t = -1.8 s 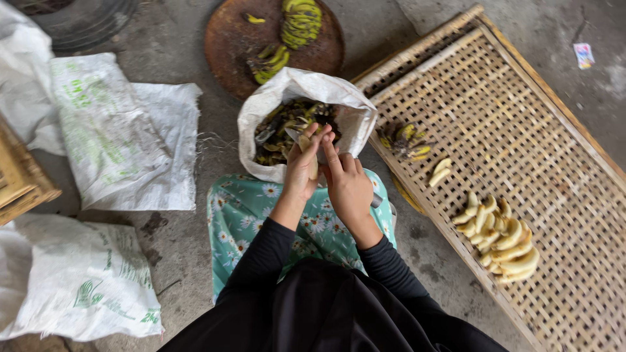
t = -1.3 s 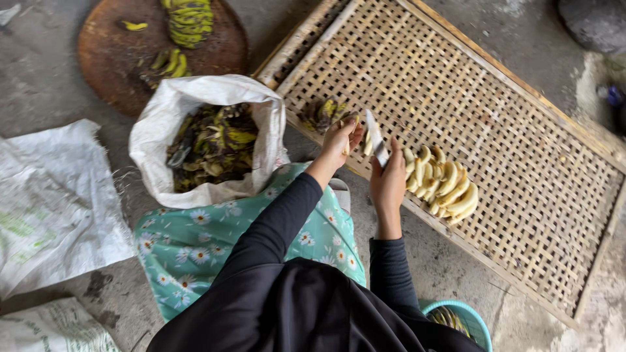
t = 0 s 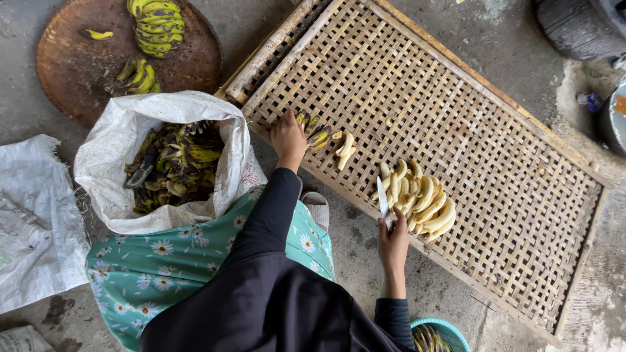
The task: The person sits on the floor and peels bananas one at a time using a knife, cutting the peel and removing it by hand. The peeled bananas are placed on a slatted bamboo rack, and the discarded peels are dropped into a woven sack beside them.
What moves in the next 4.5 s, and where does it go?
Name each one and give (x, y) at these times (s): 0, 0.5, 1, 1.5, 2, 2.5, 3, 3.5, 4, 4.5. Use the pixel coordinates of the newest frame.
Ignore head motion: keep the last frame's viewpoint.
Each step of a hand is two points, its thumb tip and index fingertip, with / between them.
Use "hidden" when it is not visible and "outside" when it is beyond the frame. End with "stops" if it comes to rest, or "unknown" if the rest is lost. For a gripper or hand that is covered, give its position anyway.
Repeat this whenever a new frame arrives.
kitchen knife: (384, 204) (376, 203) (376, 201) (219, 182) (125, 181) (163, 188) (188, 163) (188, 168) (123, 204) (138, 174)
small banana: hidden hidden (267, 115) (217, 147) (134, 199) (133, 199) (89, 175) (96, 184) (118, 175) (140, 188)
left hand: (302, 122)/(288, 104) (299, 144)/(297, 123) (277, 106)/(271, 106) (208, 183)/(184, 156) (133, 206)/(120, 190) (131, 208)/(134, 195) (85, 183)/(68, 164) (100, 183)/(74, 172) (115, 181)/(117, 161) (134, 190)/(147, 173)
right hand: (381, 219)/(396, 209) (374, 219)/(387, 209) (373, 218)/(384, 205) (228, 199)/(226, 163) (146, 205)/(151, 189) (162, 167)/(148, 193) (185, 140)/(176, 158) (182, 155)/(183, 143) (142, 215)/(121, 186) (166, 186)/(151, 166)

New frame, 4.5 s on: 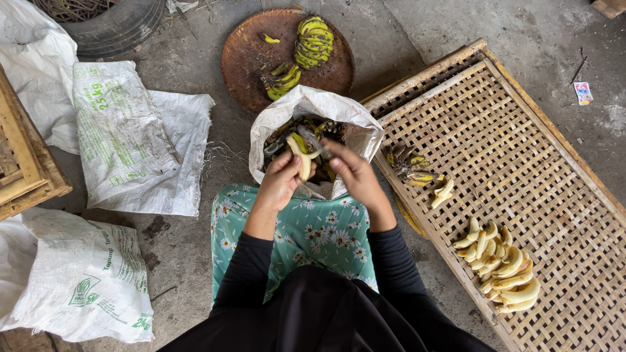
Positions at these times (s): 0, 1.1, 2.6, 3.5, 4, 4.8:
kitchen knife: (317, 145) (321, 154) (301, 186) (301, 164) (393, 167) (482, 263)
small banana: (300, 156) (311, 180) (295, 170) (312, 175) (372, 173) (452, 174)
left hand: (298, 156)/(308, 148) (295, 159)/(297, 148) (275, 149)/(283, 149) (300, 155)/(311, 147) (390, 167)/(396, 156) (434, 181)/(438, 173)
right hand: (332, 161)/(327, 143) (312, 168)/(312, 167) (315, 197)/(307, 172) (319, 186)/(316, 160) (391, 186)/(412, 159) (477, 278)/(503, 271)

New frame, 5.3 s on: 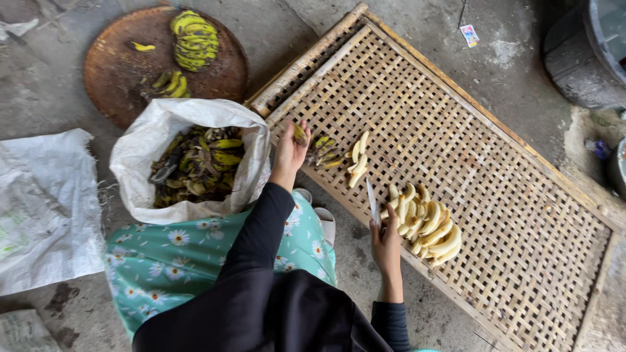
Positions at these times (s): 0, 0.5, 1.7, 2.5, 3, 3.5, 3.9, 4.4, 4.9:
kitchen knife: (374, 205) (244, 178) (220, 173) (207, 167) (207, 129) (181, 162) (231, 119) (175, 199) (163, 209)
small banana: (299, 134) hidden (117, 178) (172, 173) (172, 172) (162, 175) (169, 170) (153, 185) (154, 185)
left hand: (295, 123)/(298, 121) (233, 181)/(236, 167) (100, 188)/(97, 170) (163, 179)/(164, 159) (187, 181)/(188, 169) (176, 172)/(173, 162) (180, 181)/(169, 164) (123, 170)/(137, 156) (128, 168)/(141, 155)
right hand: (373, 221)/(389, 203) (253, 195)/(256, 161) (217, 153)/(212, 166) (188, 171)/(189, 173) (197, 143)/(199, 142) (180, 182)/(180, 172) (223, 132)/(225, 128) (190, 208)/(178, 182) (183, 219)/(170, 195)

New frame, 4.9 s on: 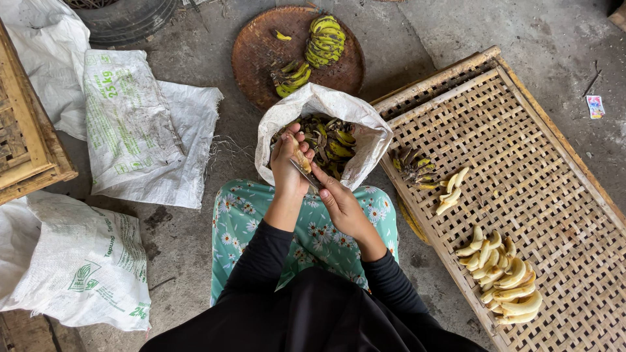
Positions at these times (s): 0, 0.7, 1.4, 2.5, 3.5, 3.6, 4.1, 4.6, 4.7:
kitchen knife: (306, 176) (313, 156) (493, 210) (475, 250) (465, 236) (463, 235) (419, 190) (415, 173) (412, 173)
small banana: (297, 154) (321, 166) (430, 171) (447, 183) stops
small bunch of green bananas: (412, 166) (412, 166) (412, 166) (412, 166) (403, 155) (404, 153) (409, 164) stops
left hand: (284, 134)/(296, 127) (309, 148)/(323, 139) (443, 177)/(434, 168) (428, 201)/(429, 193) (400, 157)/(398, 145) (399, 156)/(402, 148) (411, 148)/(407, 148) (397, 147)/(400, 150) (399, 153)/(401, 154)
right hand: (320, 191)/(315, 167) (327, 180)/(326, 155) (481, 223)/(515, 213) (468, 262)/(495, 256) (458, 251)/(480, 243) (458, 248)/(480, 239) (419, 195)/(428, 181) (410, 194)/(422, 171) (408, 197)/(419, 173)

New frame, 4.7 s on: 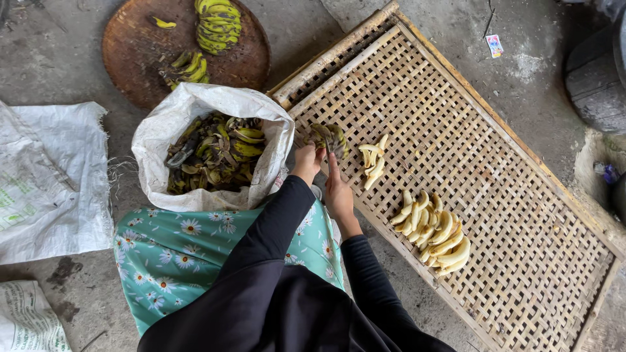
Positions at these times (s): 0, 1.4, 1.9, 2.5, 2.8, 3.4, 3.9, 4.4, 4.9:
kitchen knife: (328, 154) hidden (283, 175) (194, 155) (216, 170) (236, 151) (232, 147) (231, 146) (250, 162)
small bunch of green bananas: (327, 140) (319, 154) stops
small banana: hidden (297, 148) (264, 161) (209, 174) (198, 176) (171, 151) (205, 156) (217, 163) (235, 172)
left hand: (313, 135)/(316, 135) (305, 159)/(300, 146) (264, 172)/(258, 150) (200, 180)/(192, 161) (184, 180)/(186, 171) (169, 153)/(164, 140) (198, 159)/(205, 153) (196, 163)/(198, 162) (210, 161)/(218, 158)
right hand: (330, 179)/(335, 153) (340, 209)/(339, 193) (283, 188)/(292, 152) (204, 174)/(216, 159) (221, 150)/(206, 172) (217, 151)/(222, 134) (217, 151)/(216, 152) (211, 167)/(216, 151) (232, 164)/(230, 154)

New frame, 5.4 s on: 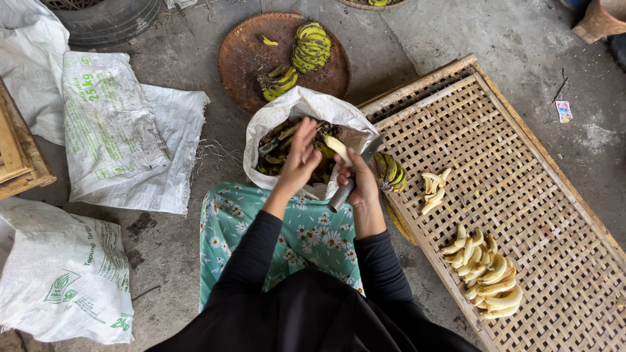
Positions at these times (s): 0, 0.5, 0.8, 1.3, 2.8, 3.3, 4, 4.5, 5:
kitchen knife: (355, 173) (310, 174) (299, 178) (300, 174) (438, 230) (424, 219) (395, 196) (392, 199) (401, 192)
small bunch of green bananas: (390, 172) (390, 172) (390, 172) (390, 172) (390, 172) (393, 176) (393, 173) (393, 173) (409, 173)
small banana: (338, 150) (295, 149) (295, 154) (299, 164) (438, 202) (455, 200) stops
small banana: hidden hidden hidden hidden hidden hidden (380, 171) (379, 172) (394, 168)
left hand: (318, 147)/(303, 117) (285, 131)/(293, 121) (281, 130)/(290, 128) (282, 136)/(293, 140) (436, 183)/(422, 168) (399, 181)/(391, 172) (374, 183)/(373, 183) (379, 183)/(377, 186) (397, 168)/(398, 161)
right hand: (350, 151)/(346, 153) (314, 186)/(316, 159) (310, 192)/(307, 166) (312, 191)/(308, 165) (443, 206)/(434, 211) (426, 211)/(421, 211) (392, 207)/(394, 211) (392, 206)/(395, 208) (402, 198)/(397, 195)

